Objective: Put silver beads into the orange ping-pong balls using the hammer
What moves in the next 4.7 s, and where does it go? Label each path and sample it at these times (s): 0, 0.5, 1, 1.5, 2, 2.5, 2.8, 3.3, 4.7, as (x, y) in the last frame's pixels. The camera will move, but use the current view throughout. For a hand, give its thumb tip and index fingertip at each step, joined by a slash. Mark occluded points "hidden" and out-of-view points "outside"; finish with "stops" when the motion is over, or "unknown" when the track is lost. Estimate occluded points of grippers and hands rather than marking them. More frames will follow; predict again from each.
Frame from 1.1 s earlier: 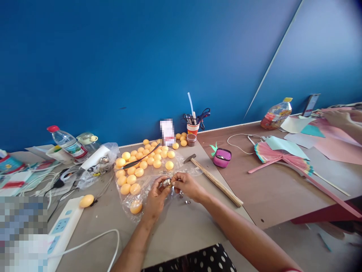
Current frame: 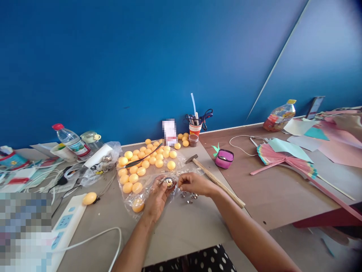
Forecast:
right hand: (181, 190)/(180, 189) (189, 200)/(185, 201) (182, 182)/(182, 181) (176, 183)/(175, 181) (173, 184)/(173, 183) (174, 185)/(174, 185) (175, 185)/(176, 184) (175, 185)/(177, 184) (196, 165)/(195, 160)

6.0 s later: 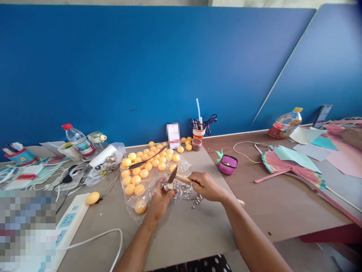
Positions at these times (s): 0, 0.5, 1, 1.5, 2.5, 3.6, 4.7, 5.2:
hammer with wooden handle: (204, 188) (204, 189) (204, 189) (216, 180) (219, 185) stops
left hand: (175, 189)/(168, 179) (176, 191)/(168, 179) (176, 191)/(168, 179) (165, 182)/(168, 179) (169, 186)/(166, 175) (174, 189)/(169, 178) (177, 194)/(173, 183) (177, 195)/(174, 183)
right hand: (195, 183)/(197, 188) (196, 185)/(197, 190) (196, 186)/(197, 191) (204, 169)/(200, 169) (200, 194)/(195, 194) (194, 190)/(191, 192) (178, 188)/(180, 188) (178, 188)/(181, 188)

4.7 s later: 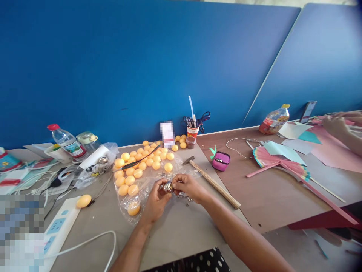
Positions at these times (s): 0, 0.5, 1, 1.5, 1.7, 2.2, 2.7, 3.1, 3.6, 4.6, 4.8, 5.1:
left hand: (171, 192)/(167, 181) (171, 193)/(168, 182) (172, 193)/(168, 183) (166, 188)/(163, 180) (165, 187)/(162, 179) (166, 188)/(163, 179) (167, 189)/(162, 180) (167, 189)/(162, 180) (170, 190)/(166, 181) stops
right hand: (172, 187)/(173, 186) (172, 187)/(174, 186) (171, 187)/(174, 186) (188, 189)/(187, 189) (192, 190)/(188, 189) (186, 188)/(184, 188) (185, 186)/(183, 188) (178, 181)/(181, 181) (174, 185)/(175, 182) (171, 188)/(174, 186) (171, 188)/(174, 186) (175, 186)/(176, 184)

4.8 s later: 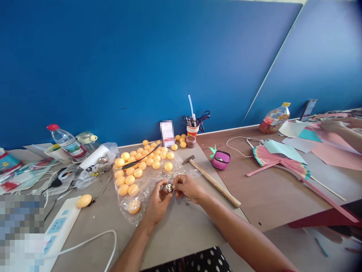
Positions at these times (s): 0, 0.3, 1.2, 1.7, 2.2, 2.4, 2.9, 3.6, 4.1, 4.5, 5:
right hand: (171, 187)/(174, 186) (175, 185)/(176, 183) (184, 187)/(183, 187) (176, 185)/(177, 182) (173, 188)/(173, 187) (174, 189)/(173, 188) (175, 190)/(175, 189) (176, 192)/(178, 190) (174, 190)/(175, 188) (175, 181)/(174, 178) (172, 185)/(169, 187)

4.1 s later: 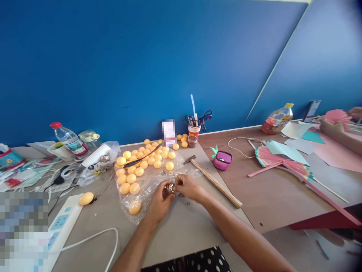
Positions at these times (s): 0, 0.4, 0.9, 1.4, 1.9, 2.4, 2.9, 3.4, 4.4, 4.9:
orange ping-pong ball studded with silver beads: (171, 188) (169, 185) (169, 185) (167, 184) (163, 183) (166, 186) (166, 185) stops
left hand: (173, 194)/(172, 183) (173, 189)/(168, 180) (171, 189)/(167, 179) (164, 185)/(165, 176) (158, 181)/(161, 176) (161, 181)/(165, 175) (161, 179)/(168, 175) unknown
right hand: (176, 189)/(177, 187) (177, 181)/(176, 177) (174, 184)/(170, 186) (176, 180)/(172, 174) (174, 184)/(168, 174) (171, 192)/(161, 181) (171, 193)/(164, 176) (172, 188)/(166, 176) (172, 188)/(166, 175) (171, 190)/(165, 180)

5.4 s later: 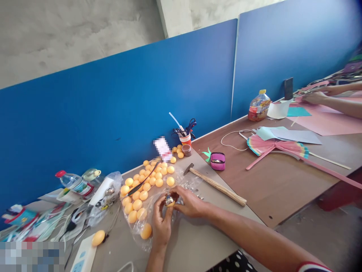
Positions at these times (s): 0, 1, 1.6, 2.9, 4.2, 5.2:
orange ping-pong ball studded with silver beads: (170, 200) (170, 199) (167, 201) (161, 201) (165, 209) (165, 201)
left hand: (170, 205)/(165, 196) (173, 206)/(166, 190) (172, 206)/(164, 194) (164, 203)/(161, 193) (174, 207)/(170, 205) (163, 201)/(167, 198)
right hand: (174, 207)/(169, 196) (174, 201)/(171, 197) (174, 201)/(170, 198) (176, 202)/(169, 198) (175, 201)/(171, 198) (176, 198)/(172, 194)

